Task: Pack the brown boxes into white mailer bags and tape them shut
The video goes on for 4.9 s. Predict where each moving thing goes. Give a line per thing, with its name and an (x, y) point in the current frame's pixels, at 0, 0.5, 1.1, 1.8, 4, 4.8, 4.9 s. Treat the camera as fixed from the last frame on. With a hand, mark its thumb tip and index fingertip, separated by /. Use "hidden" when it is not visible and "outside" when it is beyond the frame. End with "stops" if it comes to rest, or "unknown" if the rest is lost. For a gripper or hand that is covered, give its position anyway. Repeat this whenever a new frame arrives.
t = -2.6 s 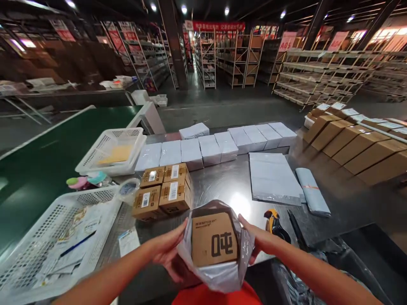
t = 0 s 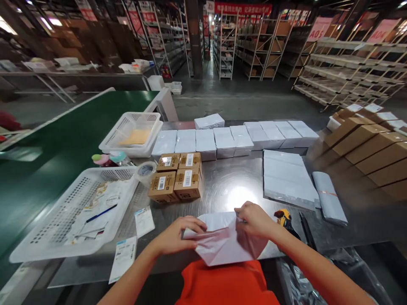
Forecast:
white mailer bag: (225, 239) (222, 236) (215, 232) (216, 230) (224, 232) stops
left hand: (200, 246)/(205, 233) (192, 225)/(193, 230) (183, 225)/(183, 233) (187, 224)/(183, 229) unknown
right hand: (240, 222)/(241, 227) (239, 220)/(243, 224) (198, 206)/(195, 210) (176, 234)/(183, 226) (261, 226)/(253, 217) (262, 213)/(258, 222) (260, 213)/(257, 220)

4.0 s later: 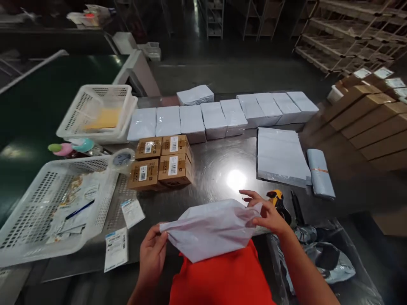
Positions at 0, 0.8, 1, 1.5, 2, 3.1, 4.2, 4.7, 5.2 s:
white mailer bag: (213, 229) (210, 230) (210, 229) (214, 228) (216, 229) (224, 194) (230, 195) (229, 198) (229, 190)
yellow tape dispenser: (279, 204) (279, 204) (279, 204) (279, 204) (279, 204) (279, 204) (245, 177) (248, 191) (251, 190)
right hand: (254, 222)/(245, 209) (255, 205)/(252, 212) (253, 203)/(250, 210) (238, 202)/(239, 208) (234, 208)/(240, 219) (248, 186)/(250, 176) (250, 173)/(245, 171) (255, 191)/(249, 187) (255, 188)/(251, 185)

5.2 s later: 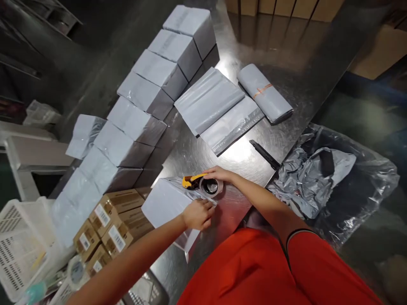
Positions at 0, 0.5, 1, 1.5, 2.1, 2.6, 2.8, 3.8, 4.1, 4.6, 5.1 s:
white mailer bag: (177, 210) (175, 210) (169, 209) (175, 212) (184, 216) (193, 208) (194, 212) (145, 269) (134, 274) (143, 262) (148, 272)
yellow tape dispenser: (203, 183) (222, 205) (219, 235) (205, 186) (208, 185) (249, 237) (234, 235) (212, 206) (182, 214) (178, 213) (206, 242)
left hand: (212, 219)/(211, 216) (194, 179)/(193, 177) (177, 175)/(178, 177) unknown
right hand: (203, 179)/(200, 177) (233, 202)/(227, 193) (223, 231)/(220, 219) (205, 182)/(203, 176) (210, 182)/(205, 178) (254, 239)/(249, 225) (236, 243)/(230, 227) (215, 207)/(215, 193) (184, 211)/(184, 202) (183, 210)/(177, 203) (210, 243)/(208, 227)

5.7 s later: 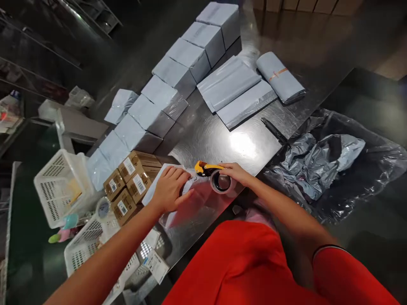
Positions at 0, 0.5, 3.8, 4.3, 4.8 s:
white mailer bag: (176, 195) (186, 192) (200, 173) (195, 167) (192, 183)
yellow tape dispenser: (215, 175) (225, 194) hidden hidden (226, 159)
left hand: (194, 185)/(190, 177) (184, 171)/(170, 156) (201, 154)/(200, 150) (203, 158)/(202, 152) (181, 152)/(182, 147)
right hand: (223, 173)/(217, 167) (227, 192)/(223, 183) unknown

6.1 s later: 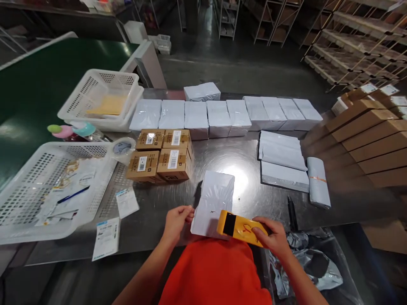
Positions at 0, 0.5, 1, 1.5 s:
white mailer bag: (214, 203) (214, 203) (216, 204) (222, 204)
yellow tape dispenser: (242, 229) (243, 220) stops
left hand: (195, 205)/(193, 212) (195, 202)/(196, 208) (200, 206)/(192, 196) (214, 207)/(202, 191)
right hand: (253, 226)/(251, 222) (252, 217)/(251, 215) stops

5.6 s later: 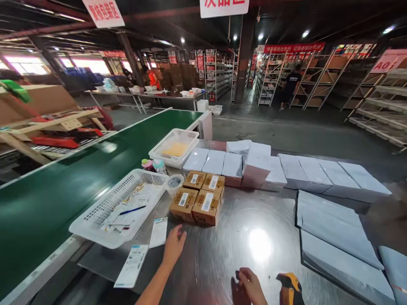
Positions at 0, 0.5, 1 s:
left hand: (183, 232)/(182, 227) (175, 200)/(177, 201) (177, 208)/(180, 209)
right hand: (237, 268)/(239, 271) (216, 214)/(221, 214) (213, 216)/(215, 215)

